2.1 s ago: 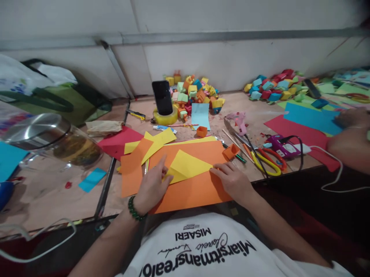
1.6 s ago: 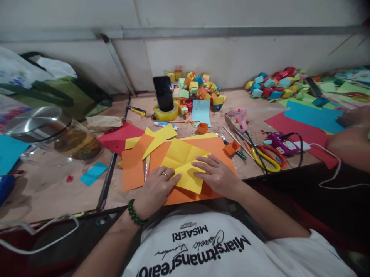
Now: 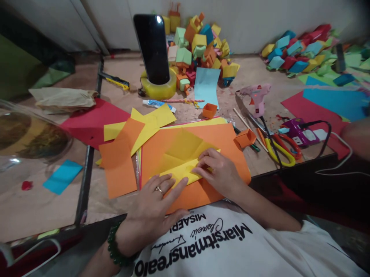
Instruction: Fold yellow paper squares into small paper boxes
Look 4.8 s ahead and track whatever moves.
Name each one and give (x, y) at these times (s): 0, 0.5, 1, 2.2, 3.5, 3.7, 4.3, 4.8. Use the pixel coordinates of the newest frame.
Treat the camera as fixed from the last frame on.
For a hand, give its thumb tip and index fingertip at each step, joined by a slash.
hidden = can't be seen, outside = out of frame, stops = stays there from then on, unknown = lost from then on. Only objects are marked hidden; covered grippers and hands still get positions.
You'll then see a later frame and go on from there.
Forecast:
creased yellow paper square: (184, 159) (184, 159) (184, 159) (185, 158) (187, 155) (186, 156) (180, 154) (179, 154)
left hand: (187, 208)/(185, 183) (186, 204)/(184, 186) (184, 203)/(182, 188) (181, 203)/(180, 188) (171, 181)/(184, 170) (178, 189)/(186, 175) (179, 197)/(183, 190) (175, 193)/(185, 185)
right hand: (194, 166)/(200, 169) (193, 166)/(199, 169) (194, 166)/(200, 168) (191, 186)/(186, 186) (205, 180)/(205, 185) (203, 183)/(195, 185) (190, 165)/(194, 164) (190, 163)/(195, 164)

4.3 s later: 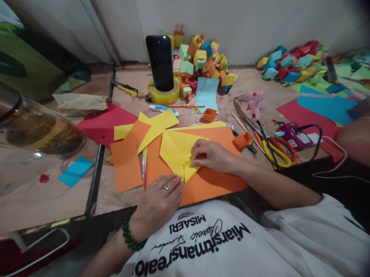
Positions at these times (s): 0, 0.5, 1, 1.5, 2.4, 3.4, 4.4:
creased yellow paper square: (182, 153) (181, 152) (182, 153) (182, 153) (185, 152) (194, 156) (191, 155)
left hand: (181, 192)/(185, 185) (178, 188)/(187, 181) (178, 189)/(186, 183) (179, 190)/(186, 183) (186, 182)/(188, 177) (178, 185)/(186, 173) (189, 193)/(193, 182)
right hand: (191, 164)/(195, 162) (192, 162)/(196, 163) (191, 162)/(197, 163) (190, 165)/(192, 158) (211, 157)/(205, 145) (209, 178)/(194, 179) (195, 160)/(201, 161)

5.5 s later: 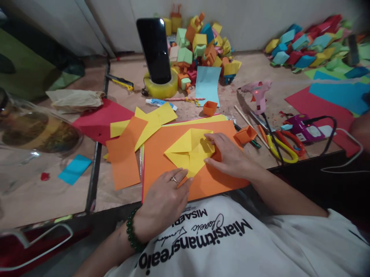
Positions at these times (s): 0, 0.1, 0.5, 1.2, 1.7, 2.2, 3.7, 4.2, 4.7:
creased yellow paper square: (190, 152) (190, 152) (191, 151) (192, 158) (184, 152) stops
left hand: (186, 188)/(192, 180) (186, 189)/(192, 180) (193, 181)/(194, 169) (167, 165)/(172, 168) (176, 173)/(182, 164) (185, 191)/(186, 177) (182, 185)/(186, 177) stops
right hand: (207, 157)/(203, 138) (213, 153)/(206, 136) (223, 160)/(205, 147) (214, 170)/(200, 159) (198, 169)/(199, 172) (203, 165)/(199, 169) (189, 156)/(194, 156) (187, 156)/(193, 155) (191, 169)/(194, 126)

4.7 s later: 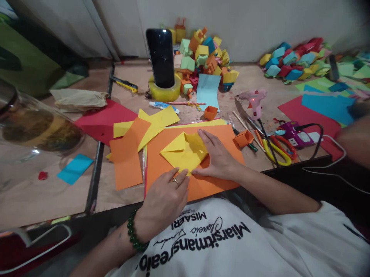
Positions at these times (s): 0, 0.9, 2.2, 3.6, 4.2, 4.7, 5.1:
creased yellow paper square: (186, 152) (184, 154) (185, 154) (183, 156) (189, 152) (177, 121) (174, 125)
left hand: (186, 187)/(190, 178) (186, 186)/(191, 179) (185, 187)/(189, 186) (188, 179)/(185, 171) (185, 152)/(176, 147) (178, 119)/(178, 113) (177, 123)/(181, 114)
right hand: (192, 170)/(197, 129) (200, 159)/(210, 123) (206, 148)/(209, 122) (199, 160)/(191, 156) (199, 149)/(194, 135) unknown

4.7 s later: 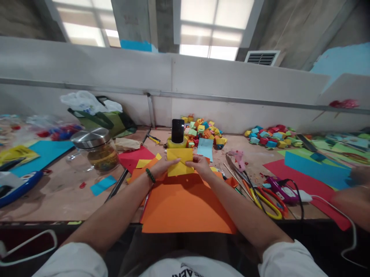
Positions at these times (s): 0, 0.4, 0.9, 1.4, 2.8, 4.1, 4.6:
creased yellow paper square: (180, 161) (179, 163) (177, 161) (174, 156) (186, 155) stops
left hand: (181, 158)/(183, 156) (181, 162)/(184, 158) (179, 159)/(180, 156) (176, 154)/(176, 153) (181, 156)/(181, 158) (179, 157)/(179, 158) (180, 162)/(178, 162)

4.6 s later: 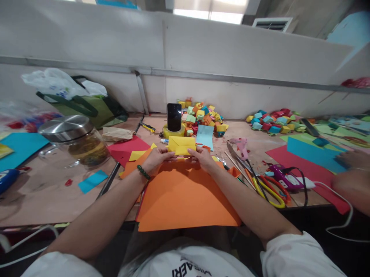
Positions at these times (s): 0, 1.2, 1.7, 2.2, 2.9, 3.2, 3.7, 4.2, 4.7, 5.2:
creased yellow paper square: (182, 145) (182, 153) (179, 154) (180, 156) (183, 154) (184, 154) (184, 154) (181, 160) stops
left hand: (178, 153)/(176, 153) (178, 155)/(177, 154) (170, 152)/(176, 152) (175, 156)/(174, 155) (183, 155)/(179, 156) (181, 154)/(182, 157) (177, 153)/(179, 161) (183, 157)/(178, 165) (184, 156)/(180, 164) (182, 155)/(177, 161)
right hand: (186, 151)/(187, 150) (185, 158)/(182, 154) (187, 159)/(182, 157) (192, 163)/(183, 162) (180, 163)/(182, 163) (180, 162)/(181, 161) (181, 161)/(183, 161) (180, 168)/(182, 169) (179, 170)/(181, 168) (184, 157)/(187, 166)

